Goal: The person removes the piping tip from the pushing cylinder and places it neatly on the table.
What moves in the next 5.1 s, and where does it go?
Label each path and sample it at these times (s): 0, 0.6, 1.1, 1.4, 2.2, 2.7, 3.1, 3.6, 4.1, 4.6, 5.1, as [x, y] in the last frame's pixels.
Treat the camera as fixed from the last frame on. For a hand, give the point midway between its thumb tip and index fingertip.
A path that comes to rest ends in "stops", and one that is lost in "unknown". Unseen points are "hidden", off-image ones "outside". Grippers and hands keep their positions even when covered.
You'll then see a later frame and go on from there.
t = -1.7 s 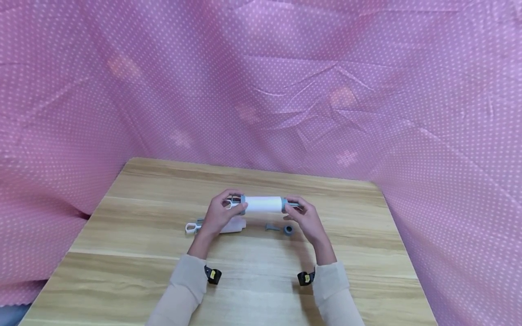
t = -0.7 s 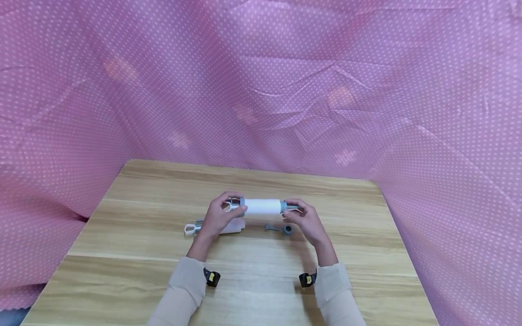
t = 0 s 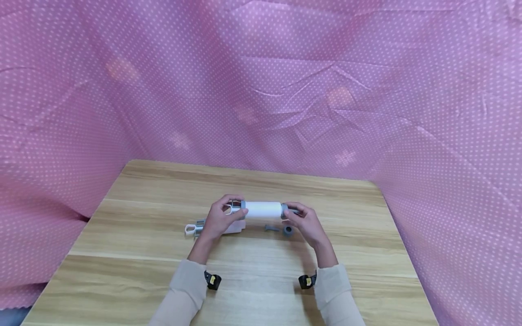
white icing syringe cylinder: [259, 209] [258, 209] [257, 209] [259, 210] [256, 210] [255, 210] [245, 203] [234, 199] [228, 198] [223, 198] [224, 198]
left hand: [241, 205] [241, 204] [240, 204] [242, 205] [239, 204] [238, 203] [230, 198] [219, 193] [214, 192] [209, 192] [210, 194]

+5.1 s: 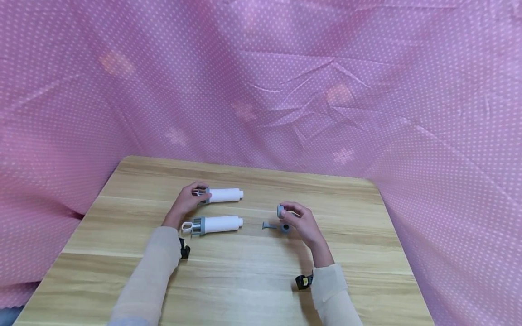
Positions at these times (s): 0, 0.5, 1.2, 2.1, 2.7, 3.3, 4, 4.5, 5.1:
blue-grey coupler ring: [280, 211] [279, 211] [275, 208] [267, 211] [263, 213] stops
left hand: [207, 190] [207, 187] [213, 181] [249, 200] [257, 208] [259, 210] [256, 207] stops
right hand: [277, 208] [276, 208] [272, 205] [264, 209] [259, 213] [259, 215] [265, 216] stops

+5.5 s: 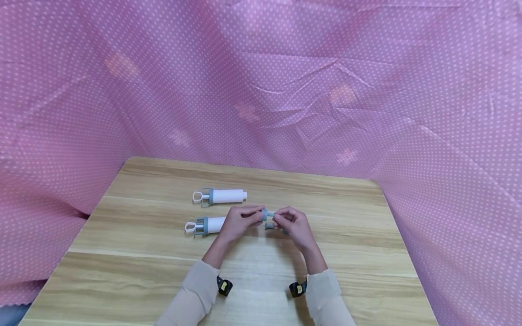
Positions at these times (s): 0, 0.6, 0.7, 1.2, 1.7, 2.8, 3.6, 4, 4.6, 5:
blue-grey coupler ring: [264, 214] [263, 213] [264, 211] [267, 207] [267, 207] [276, 216] [277, 218] [279, 219] [283, 215] [286, 212]
left hand: [260, 210] [259, 208] [259, 208] [262, 204] [263, 204] [270, 213] [272, 214] [272, 216] [269, 213] [268, 212]
right hand: [271, 216] [270, 212] [269, 211] [272, 208] [270, 207] [276, 215] [272, 219] [273, 220] [279, 216] [283, 213]

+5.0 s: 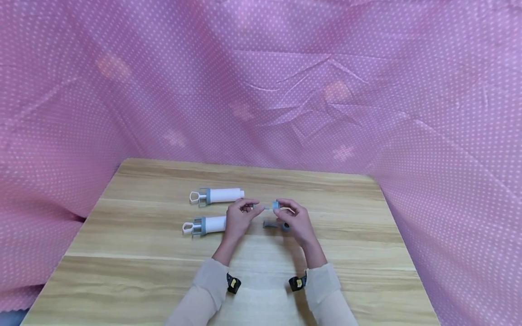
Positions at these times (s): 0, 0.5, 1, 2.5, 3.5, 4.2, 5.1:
slim blue-grey piping tip: [264, 207] [263, 202] [264, 195] [268, 194] stops
left hand: [258, 204] [256, 199] [256, 191] [259, 190] stops

